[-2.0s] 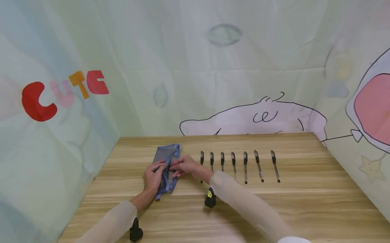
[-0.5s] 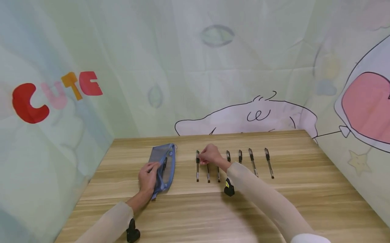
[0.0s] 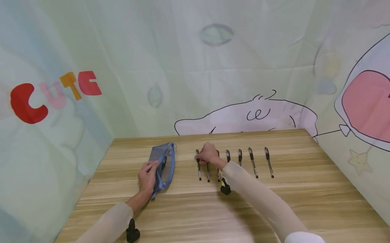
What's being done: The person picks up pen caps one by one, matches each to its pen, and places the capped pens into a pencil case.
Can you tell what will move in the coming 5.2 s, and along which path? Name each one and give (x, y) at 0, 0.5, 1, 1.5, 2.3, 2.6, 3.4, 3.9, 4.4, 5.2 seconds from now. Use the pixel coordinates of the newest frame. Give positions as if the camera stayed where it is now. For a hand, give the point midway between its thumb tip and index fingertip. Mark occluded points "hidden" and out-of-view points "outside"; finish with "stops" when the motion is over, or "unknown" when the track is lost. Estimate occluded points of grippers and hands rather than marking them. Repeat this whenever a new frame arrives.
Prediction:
black capped pen: (199, 165) (199, 163) (182, 162) (170, 163) (164, 166) (163, 168) hidden hidden hidden hidden
right hand: (190, 158) (188, 157) (177, 153) (166, 155) (160, 162) (159, 163) (183, 151) (198, 148) (201, 156) (196, 157)

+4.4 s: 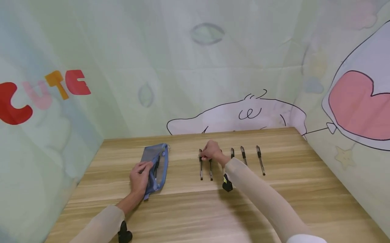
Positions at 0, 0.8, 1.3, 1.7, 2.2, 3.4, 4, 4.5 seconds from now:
black capped pen: (201, 165) (199, 165) (179, 164) (164, 164) (159, 167) (156, 171) hidden hidden
right hand: (194, 155) (190, 156) (172, 153) (162, 153) (156, 158) (155, 162) (185, 152) (203, 151)

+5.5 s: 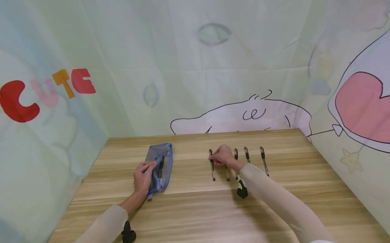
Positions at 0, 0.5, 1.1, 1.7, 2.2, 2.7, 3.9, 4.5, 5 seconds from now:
black capped pen: (212, 165) (207, 165) (184, 163) (167, 166) (166, 166) (165, 169) stops
right hand: (203, 158) (199, 156) (178, 154) (164, 158) (161, 159) (161, 162) (179, 159) (213, 149) (218, 154)

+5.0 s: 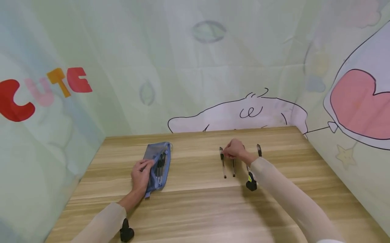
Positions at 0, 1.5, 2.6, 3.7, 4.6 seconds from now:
black capped pen: (223, 163) (182, 165) (164, 165) (159, 167) hidden
right hand: (215, 153) (178, 155) (161, 158) (156, 163) (193, 152)

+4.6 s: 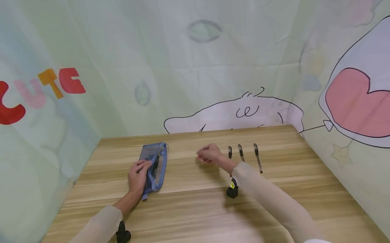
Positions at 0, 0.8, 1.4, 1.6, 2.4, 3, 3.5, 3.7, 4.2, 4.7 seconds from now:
black capped pen: (230, 157) (230, 157) (230, 162) (229, 161) (195, 163) (163, 166) (158, 168) (157, 164) (155, 165) hidden
right hand: (190, 153) (219, 144) (221, 154) (219, 154) (186, 155) (159, 157) (152, 161) (150, 162) (149, 165) (166, 163)

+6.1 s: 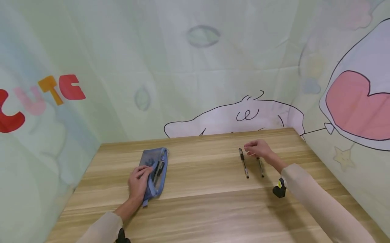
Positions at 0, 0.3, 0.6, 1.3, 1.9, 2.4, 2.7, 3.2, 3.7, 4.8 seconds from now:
black capped pen: (244, 163) (244, 163) (244, 164) (242, 164) (209, 168) (178, 169) (169, 167) (162, 173) (162, 173) (157, 173)
right hand: (236, 147) (238, 152) (233, 155) (229, 156) (202, 158) (175, 159) (167, 158) (159, 167) (158, 167) (150, 171)

